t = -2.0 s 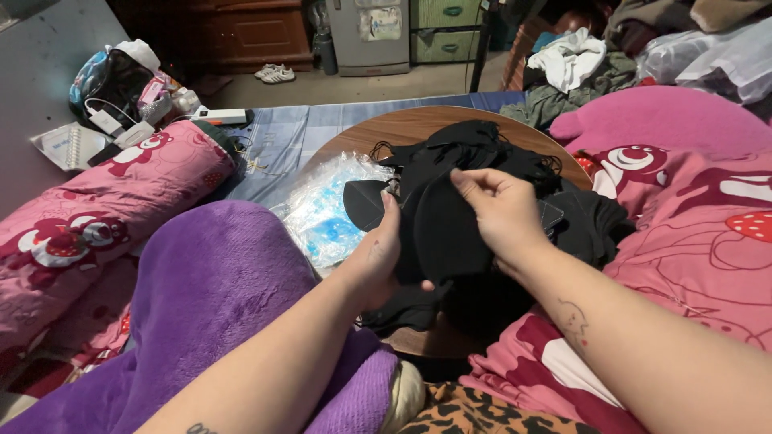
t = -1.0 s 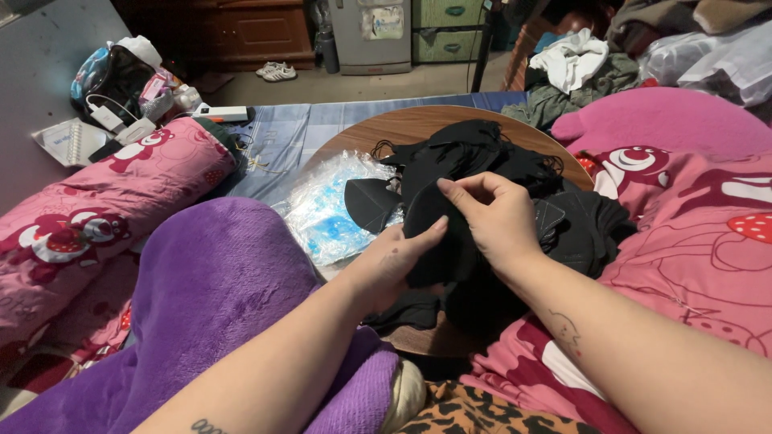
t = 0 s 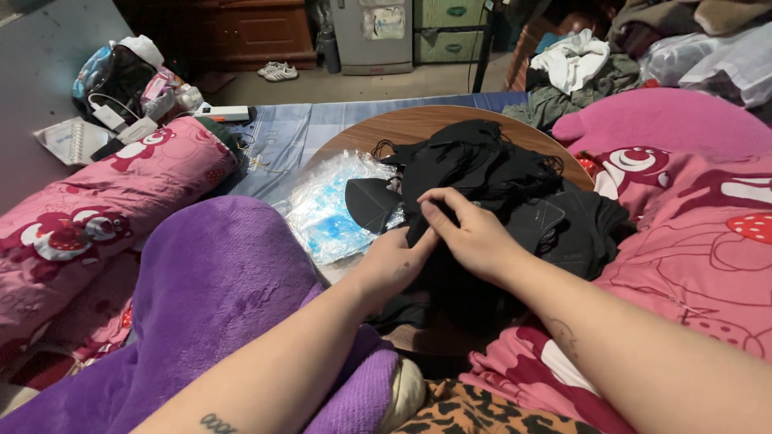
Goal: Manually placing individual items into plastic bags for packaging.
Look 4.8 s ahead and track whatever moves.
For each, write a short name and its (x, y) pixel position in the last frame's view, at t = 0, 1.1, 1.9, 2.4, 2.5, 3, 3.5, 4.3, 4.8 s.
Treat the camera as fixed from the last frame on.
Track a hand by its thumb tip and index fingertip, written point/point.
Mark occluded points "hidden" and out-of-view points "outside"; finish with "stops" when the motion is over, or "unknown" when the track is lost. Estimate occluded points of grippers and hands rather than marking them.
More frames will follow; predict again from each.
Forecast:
stack of black face masks: (428, 235) (365, 187) (374, 193) (375, 195) (375, 195) (373, 195) (370, 193) (406, 209) (416, 219)
black face mask: hidden hidden hidden hidden hidden (411, 270) (427, 255) (444, 224) (443, 225)
left hand: (434, 229)/(429, 251) (351, 175)/(361, 198) (361, 178)/(367, 202) (362, 177)/(371, 204) (362, 177)/(371, 203) (358, 178)/(368, 202) (350, 178)/(362, 202) (407, 189)/(409, 217) (420, 197)/(425, 224)
right hand: (423, 201)/(419, 193) (401, 304)/(412, 276) (416, 318)/(421, 269) (423, 314)/(428, 269) (422, 313)/(429, 268) (427, 271)/(429, 259) (434, 223)/(439, 225) (459, 178)/(458, 180) (452, 183)/(452, 176)

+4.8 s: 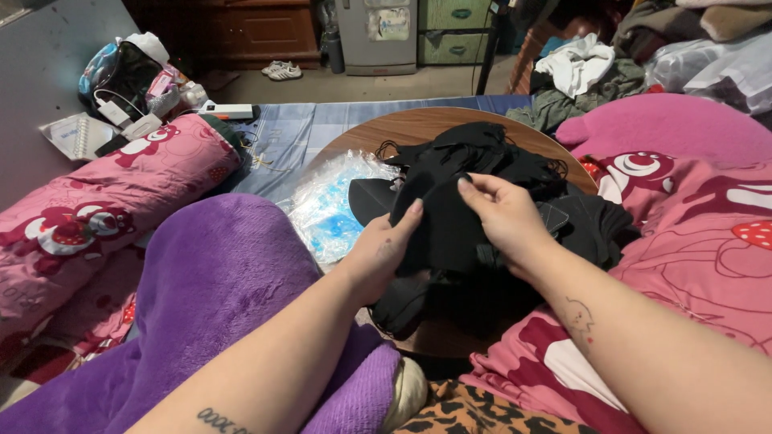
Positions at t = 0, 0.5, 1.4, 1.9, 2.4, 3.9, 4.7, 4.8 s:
stack of black face masks: (422, 219) (434, 224) (435, 228) (434, 228) (428, 221) (392, 196) (372, 194) (372, 194)
left hand: (426, 197)/(431, 225) (422, 184)/(428, 220) (451, 209)/(443, 229) (448, 216)/(442, 231) (445, 219)/(435, 234) (364, 171)/(375, 201) (352, 173)/(365, 199) (352, 174)/(365, 199)
right hand: (458, 184)/(458, 178) (440, 197)/(446, 170) (438, 203)/(448, 183) (441, 201)/(451, 185) (443, 199)/(444, 182) (438, 216)/(449, 214) (416, 315)/(419, 273) (417, 314)/(420, 273)

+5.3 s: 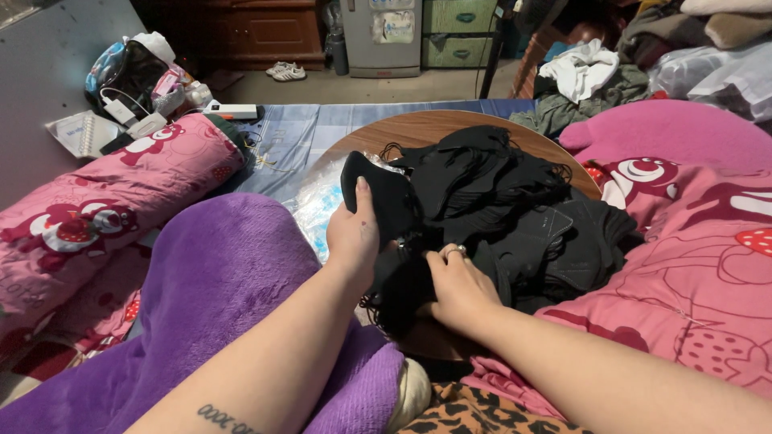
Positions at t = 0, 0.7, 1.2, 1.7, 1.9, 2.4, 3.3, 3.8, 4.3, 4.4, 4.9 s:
stack of black face masks: (382, 197) (395, 201) (382, 190) (342, 169) (339, 177) (364, 194) (434, 220) (437, 222) stops
black face mask: hidden hidden (417, 268) (441, 219) (449, 222) (483, 182) (443, 220) hidden hidden hidden hidden
left hand: (362, 175)/(373, 201) (381, 179)/(387, 207) (365, 169)/(376, 197) (326, 153)/(342, 180) (318, 160)/(337, 184) (341, 176)/(355, 200) (411, 175)/(431, 213) (380, 171)/(427, 206) (399, 171)/(435, 207) (400, 171)/(435, 209) (452, 209)/(445, 225)
right hand: (428, 308)/(430, 261) (420, 272)/(424, 264) (438, 238)/(430, 221) (473, 208)/(475, 205) (478, 209)/(485, 207) (524, 159)/(530, 156) (459, 187)/(460, 166) (450, 189)/(450, 174) (451, 191)/(450, 179) (451, 192)/(451, 180) (454, 196)/(458, 184)

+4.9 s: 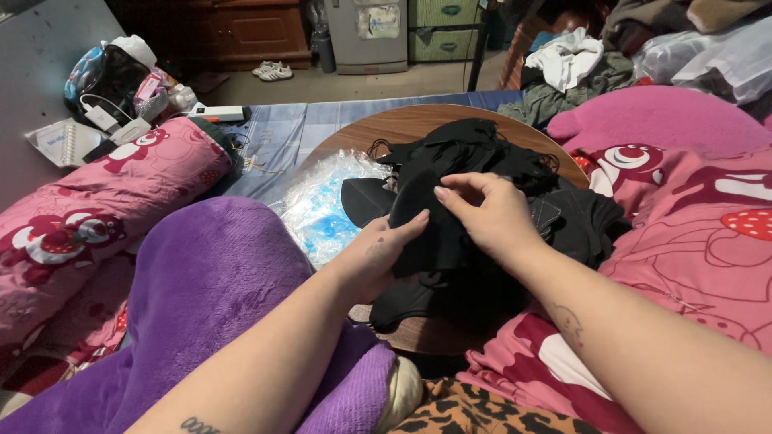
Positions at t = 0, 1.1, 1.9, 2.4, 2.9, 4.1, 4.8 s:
stack of black face masks: (426, 223) (415, 211) (449, 212) (447, 215) (449, 217) (460, 203) (439, 215)
clear plastic bag: hidden hidden hidden hidden hidden (457, 155) (429, 170)
left hand: (437, 206)/(433, 222) (429, 203)/(421, 222) (357, 251)/(342, 254) (354, 267)/(336, 264) (371, 246)/(359, 249) (439, 231)/(433, 227) (399, 195)/(399, 193)
right hand: (441, 192)/(444, 180) (441, 200)/(441, 184) (455, 193)/(462, 214) (450, 196)/(453, 211) (449, 197)/(452, 210) (471, 162)/(445, 182) (451, 179)/(432, 197)

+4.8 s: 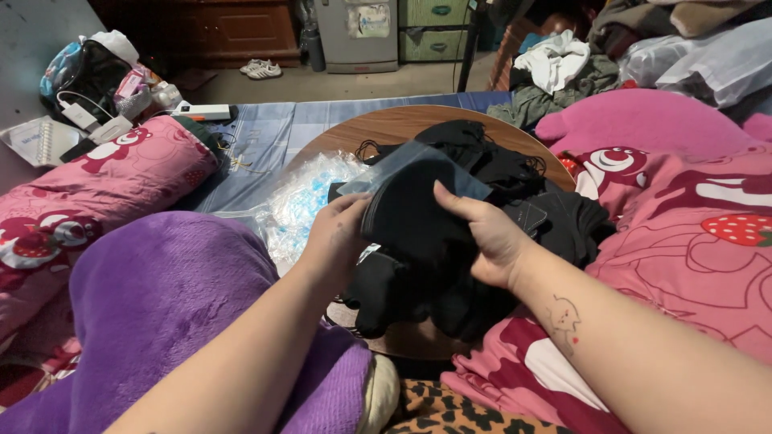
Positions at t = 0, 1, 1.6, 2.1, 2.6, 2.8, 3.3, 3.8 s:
stack of black face masks: (420, 221) (412, 243) (410, 247) (418, 233) (430, 223) (432, 221) (429, 231) (411, 230)
clear plastic bag: (410, 175) (409, 203) (401, 195) (412, 201) (412, 187) (400, 188) (390, 174) (406, 170)
left hand: (379, 200)/(381, 198) (357, 195)/(359, 203) (319, 197)/(332, 206) (391, 202)/(392, 202) (363, 208)/(382, 215) (351, 197)/(374, 198) (318, 164)/(345, 157) (373, 173)/(390, 188)
right hand: (431, 184)/(413, 202) (410, 215)/(417, 235) (407, 220)/(416, 239) (417, 200)/(431, 225) (427, 186)/(442, 213) (432, 190)/(446, 212) (427, 202)/(431, 219) (404, 232)/(402, 217)

